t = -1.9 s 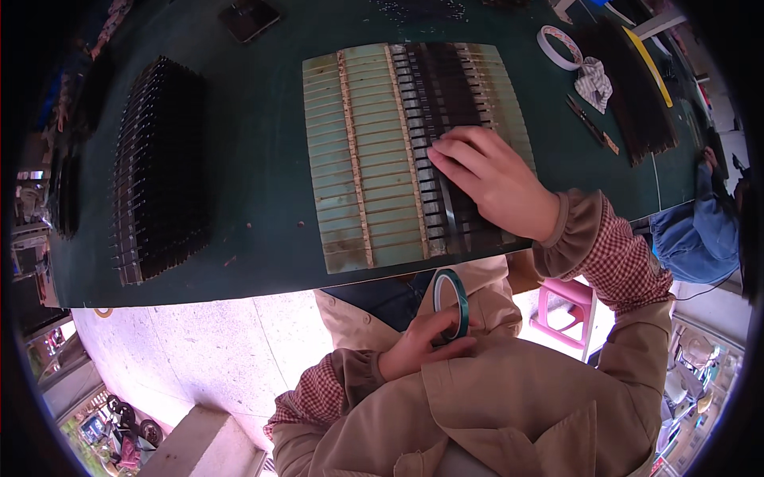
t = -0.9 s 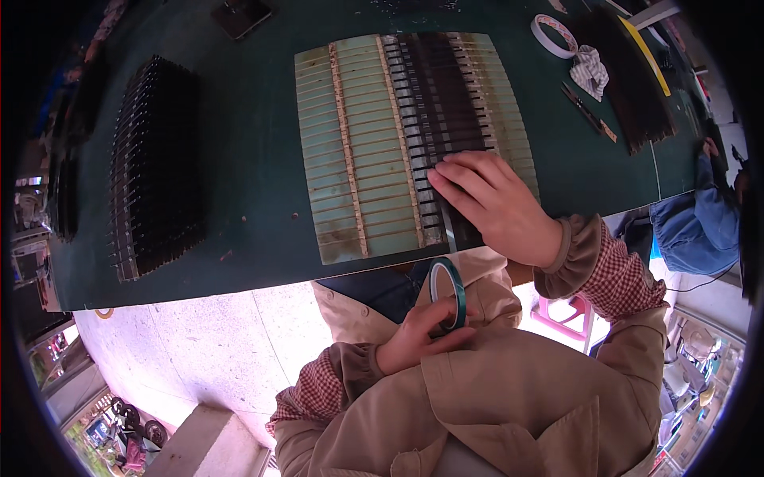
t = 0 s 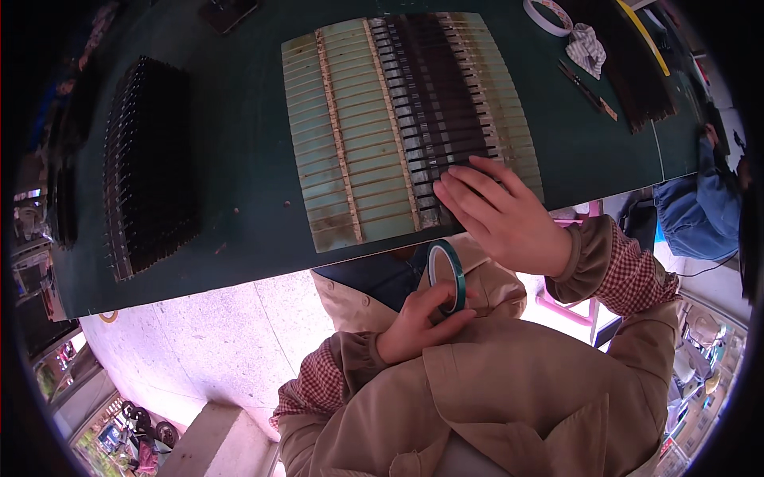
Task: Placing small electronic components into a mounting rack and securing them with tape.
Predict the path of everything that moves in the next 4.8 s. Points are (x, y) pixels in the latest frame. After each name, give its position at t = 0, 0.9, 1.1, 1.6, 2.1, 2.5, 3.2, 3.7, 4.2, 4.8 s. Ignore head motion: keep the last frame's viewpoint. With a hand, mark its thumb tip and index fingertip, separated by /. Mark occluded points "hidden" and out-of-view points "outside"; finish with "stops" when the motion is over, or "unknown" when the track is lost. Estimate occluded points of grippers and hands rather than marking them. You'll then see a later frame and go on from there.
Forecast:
green tape roll: (446, 277) (438, 269) (439, 268) (437, 257) (459, 281) (470, 288) (479, 259) (473, 274) stops
black thread snips: (581, 87) (581, 87) (581, 87) (571, 80) (542, 162) (561, 151) (585, 136) stops
left hand: (465, 316)/(470, 295) (458, 295)/(462, 286) (457, 292)/(461, 286) (434, 249)/(443, 265) (443, 262)/(448, 253) (450, 264)/(450, 263) (474, 270)/(471, 264) (478, 293)/(482, 284) (482, 320)/(488, 297) (489, 320)/(495, 297)
right hand: (477, 224)/(441, 197) (468, 216)/(439, 189) (468, 194)/(424, 182) (582, 85)/(585, 69) (534, 173)/(531, 139) (481, 232)/(457, 210) (526, 230)/(519, 213) outside (425, 20)/(421, 18) (456, 38)/(426, 29)

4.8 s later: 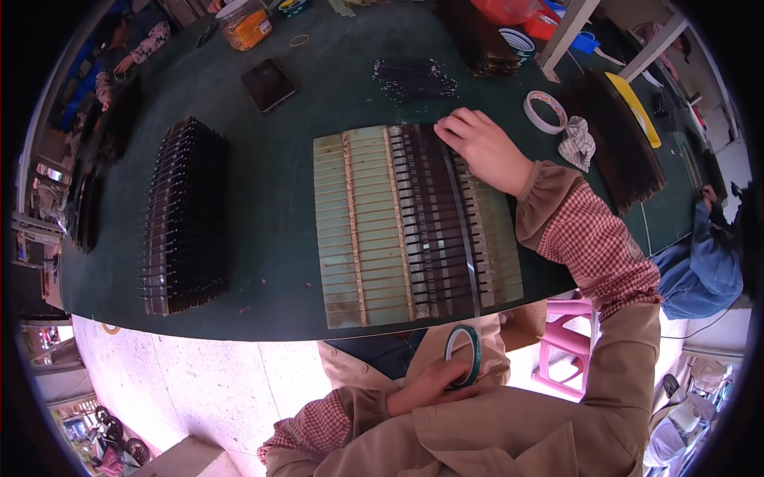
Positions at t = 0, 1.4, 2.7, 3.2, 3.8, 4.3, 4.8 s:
right hand: (463, 144)/(438, 136) (475, 167)/(449, 150) (500, 188)/(463, 164) (490, 224)/(454, 202) (493, 235)/(453, 216) (513, 235)/(477, 208) (493, 263)/(462, 239)

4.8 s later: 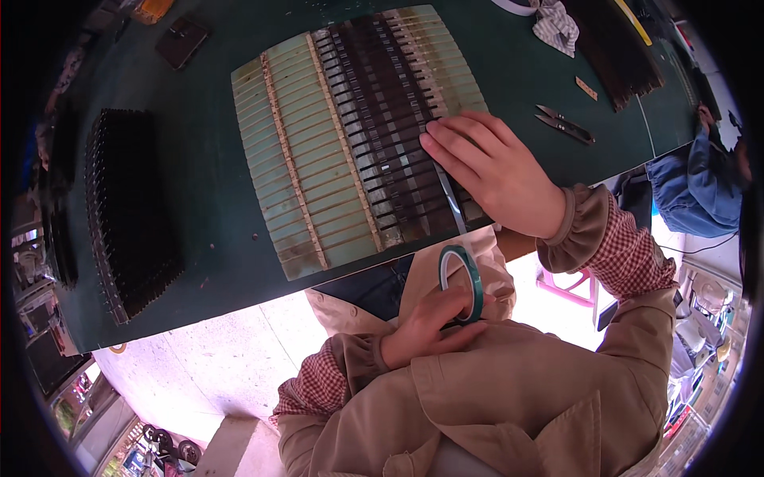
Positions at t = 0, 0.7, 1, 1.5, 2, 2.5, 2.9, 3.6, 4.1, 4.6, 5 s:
green tape roll: (461, 285) (460, 284) (459, 284) (457, 282) (456, 272) (454, 258) (467, 279) (473, 286) (279, 322) (278, 301) (278, 301)
black thread snips: (566, 124) (566, 124) (566, 124) (566, 124) (566, 124) (567, 128) (491, 228) (553, 150) (583, 107) stops
left hand: (477, 329)/(487, 300) (477, 327)/(488, 298) (475, 327)/(484, 298) (473, 324)/(483, 298) (471, 307)/(476, 294) (455, 247)/(464, 258) (454, 255)/(463, 247) (457, 259)/(459, 261) (253, 307)/(262, 303) (231, 328)/(232, 321) (301, 323)/(280, 315)
right hand: (474, 167)/(428, 140) (483, 197)/(439, 165) (483, 207)/(439, 179) (490, 227)/(451, 194) (487, 235)/(453, 218) (567, 134)/(568, 106) (507, 221)/(498, 203) (494, 232)/(470, 216) (529, 113)/(530, 98) (456, 129)/(456, 116) (449, 134)/(446, 124)

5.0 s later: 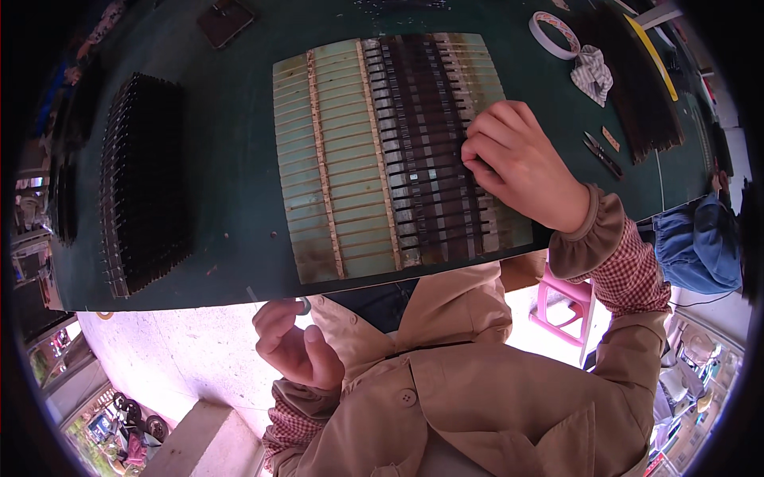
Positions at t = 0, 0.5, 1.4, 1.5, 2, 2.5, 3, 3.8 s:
taped row of black wired components: (424, 143) (424, 143) (424, 143) (424, 143) (424, 143) (433, 139) (454, 85) (126, 188)
left hand: (307, 327)/(288, 316) (344, 327)/(334, 320) (457, 315)/(470, 300) (460, 310)/(474, 292) (462, 306)/(476, 276) (466, 310)/(482, 273) (426, 305)/(440, 292) (125, 285)/(144, 283)
right hand: (476, 165)/(476, 156) (484, 176)/(472, 163) (485, 179)/(471, 165) (488, 178)/(466, 164) (427, 44)/(401, 28) (405, 29)/(402, 29) outside (134, 50)/(129, 55)

